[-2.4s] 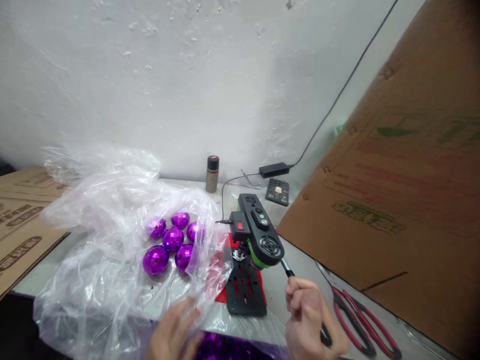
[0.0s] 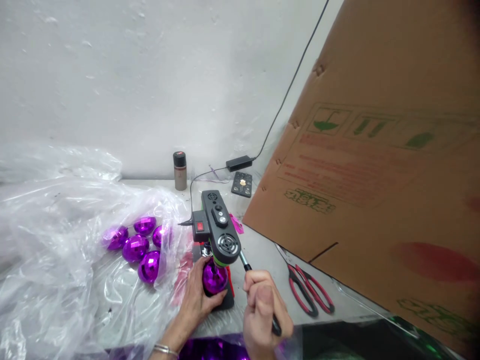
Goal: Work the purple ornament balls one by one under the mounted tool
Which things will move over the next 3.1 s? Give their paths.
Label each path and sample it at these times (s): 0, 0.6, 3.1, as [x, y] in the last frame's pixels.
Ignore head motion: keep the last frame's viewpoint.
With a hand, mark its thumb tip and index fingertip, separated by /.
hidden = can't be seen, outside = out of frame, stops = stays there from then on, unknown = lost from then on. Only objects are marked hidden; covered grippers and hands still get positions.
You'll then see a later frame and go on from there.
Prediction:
left hand: [219, 288]/[208, 258] [219, 288]/[209, 258] [195, 346]/[203, 328]

